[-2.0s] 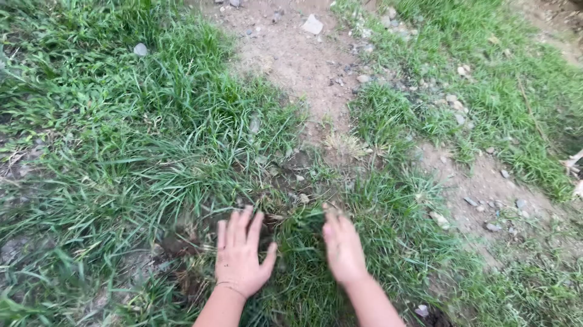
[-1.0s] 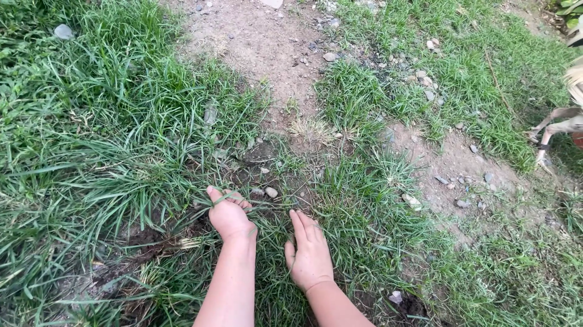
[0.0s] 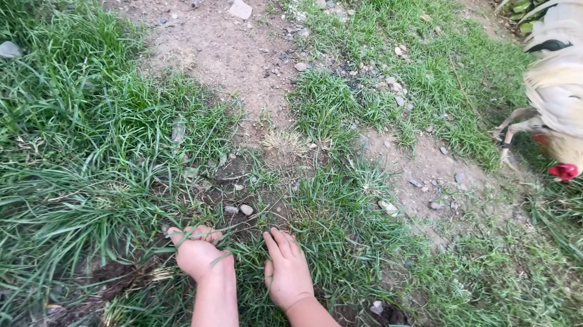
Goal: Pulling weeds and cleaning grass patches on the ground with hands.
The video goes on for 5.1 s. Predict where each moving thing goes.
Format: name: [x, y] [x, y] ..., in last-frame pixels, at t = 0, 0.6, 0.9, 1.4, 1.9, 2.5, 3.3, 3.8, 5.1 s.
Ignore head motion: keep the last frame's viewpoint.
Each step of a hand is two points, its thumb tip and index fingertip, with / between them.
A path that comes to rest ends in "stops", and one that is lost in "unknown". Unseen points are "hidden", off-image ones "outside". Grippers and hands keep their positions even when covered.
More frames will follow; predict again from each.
grass clump with soil-covered roots: [206, 240] [198, 288] [161, 278] outside outside [199, 283] outside outside hidden
left hand: [167, 232]/[192, 230] [146, 260]/[177, 281] [118, 216]/[146, 248] outside/[47, 292] outside/[51, 303] outside/[130, 274] outside outside/[527, 316] [120, 299]/[120, 244]
right hand: [270, 261]/[267, 233] [273, 265]/[266, 244] [261, 250]/[262, 227] outside/[125, 263] outside [173, 302]/[195, 270] outside outside [143, 285]/[158, 258]

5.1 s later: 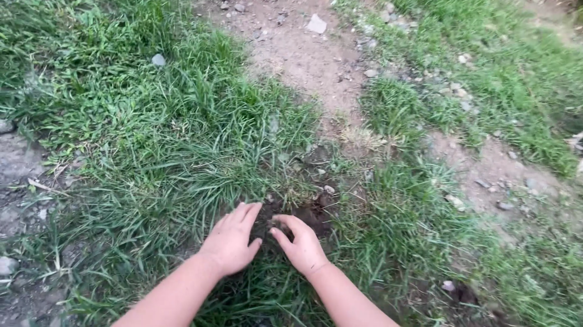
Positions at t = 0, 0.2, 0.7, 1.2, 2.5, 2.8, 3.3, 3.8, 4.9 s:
bunch of grass and weeds: [273, 254] [278, 248] [313, 263] [316, 272] [248, 308] [205, 316] [233, 296] [195, 317] [180, 326]
left hand: [258, 242]/[256, 203] [258, 248]/[256, 209] [281, 252]/[275, 219] [283, 257]/[276, 220] outside/[206, 286] outside/[166, 302] [221, 269]/[226, 278] [138, 282]/[164, 290] outside/[163, 308]
right hand: [271, 236]/[278, 219] [279, 221]/[279, 233] [348, 233]/[335, 254] [352, 246]/[341, 264] outside/[278, 304] [227, 326]/[217, 283] [271, 262]/[255, 283] [245, 277]/[237, 291] [216, 268]/[205, 302]

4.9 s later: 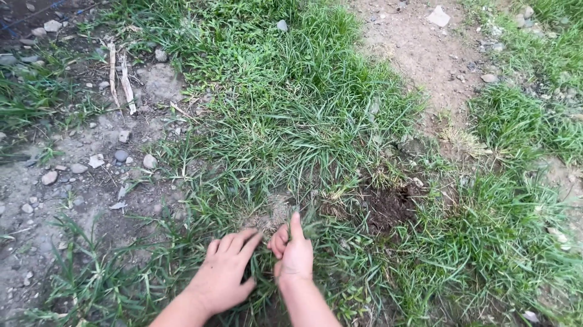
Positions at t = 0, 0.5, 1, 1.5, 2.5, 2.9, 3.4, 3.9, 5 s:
bunch of grass and weeds: [278, 243] [274, 246] [286, 266] [291, 272] [331, 285] [331, 285] [331, 285] [332, 240] [283, 270]
left hand: [250, 276]/[258, 229] [265, 229]/[288, 241] [262, 235]/[271, 253] [258, 242]/[269, 255] [349, 187]/[334, 158] [269, 266]/[261, 213] [311, 299]/[320, 238] [314, 216]/[317, 236] [237, 224]/[252, 251]
right hand: [303, 212]/[289, 237] [277, 290]/[278, 283] [315, 288]/[314, 243] [319, 287]/[320, 242] [382, 259]/[386, 247] [281, 300]/[283, 267] [355, 226]/[345, 221] [359, 259]/[371, 233] [362, 261]/[371, 231]

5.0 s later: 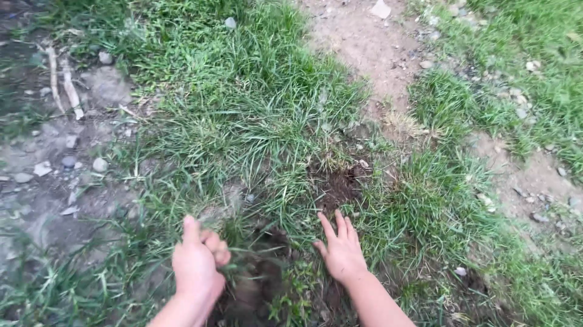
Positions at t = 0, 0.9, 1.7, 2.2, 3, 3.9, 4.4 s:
bunch of grass and weeds: [223, 250] [242, 237] [242, 237] [217, 224] [215, 240] [224, 242] [186, 245]
left hand: [186, 217]/[203, 240] [238, 260]/[239, 210] [205, 271]/[188, 239] [219, 239]/[213, 221] [202, 237]/[212, 248] [230, 226]/[239, 234] [184, 227]/[176, 222]
right hand: [316, 241]/[323, 213] [298, 226]/[304, 215] [221, 238]/[222, 221] [219, 231]/[240, 225] [224, 224]/[236, 236] [233, 249]/[233, 248] [230, 252]/[228, 223]

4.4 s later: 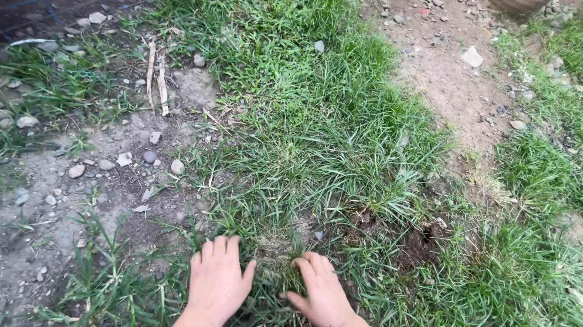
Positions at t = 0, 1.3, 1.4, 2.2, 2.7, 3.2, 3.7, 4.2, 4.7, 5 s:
bunch of grass and weeds: [269, 277] [269, 277] [269, 277] [286, 276] [282, 252] [275, 248] [266, 291] [202, 304] [269, 268] [272, 271]
left hand: [253, 259]/[242, 249] [242, 318]/[213, 280] [268, 297]/[227, 266] [284, 291]/[248, 263] [283, 246]/[241, 218] [229, 222]/[248, 224] [219, 281]/[244, 286] [209, 301]/[191, 290] [240, 297]/[217, 281] [264, 313]/[243, 274]
right hand: [290, 295]/[295, 262] [248, 276]/[253, 276] [258, 269]/[266, 283] [315, 226]/[306, 252] [288, 243]/[289, 223] [314, 245]/[303, 239] [279, 306]/[250, 258] [235, 300]/[210, 291] [284, 234]/[274, 253] [294, 239]/[284, 266]

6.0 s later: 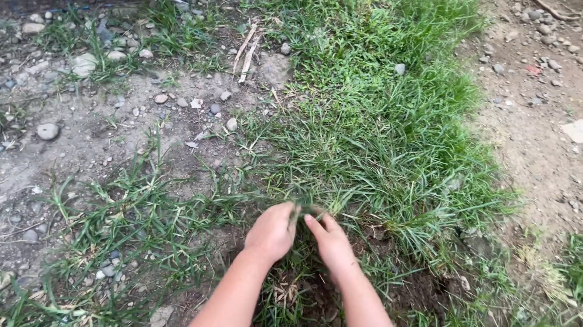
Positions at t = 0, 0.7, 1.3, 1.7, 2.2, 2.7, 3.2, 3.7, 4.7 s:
bunch of grass and weeds: [299, 213] [252, 228] [250, 201] [342, 218] [376, 233] [387, 260] [555, 259] outside outside
left hand: [293, 216]/[294, 219] [219, 223]/[240, 223] [226, 162]/[240, 185] [349, 195]/[335, 188] [369, 292]/[352, 217] [394, 280]/[379, 228] [560, 259]/[559, 250] outside unknown
right hand: [307, 218]/[307, 210] [284, 270]/[294, 229] [291, 250]/[293, 234] [396, 233]/[404, 230] [349, 251]/[359, 225] [383, 246]/[393, 236] [568, 238]/[555, 233] outside outside

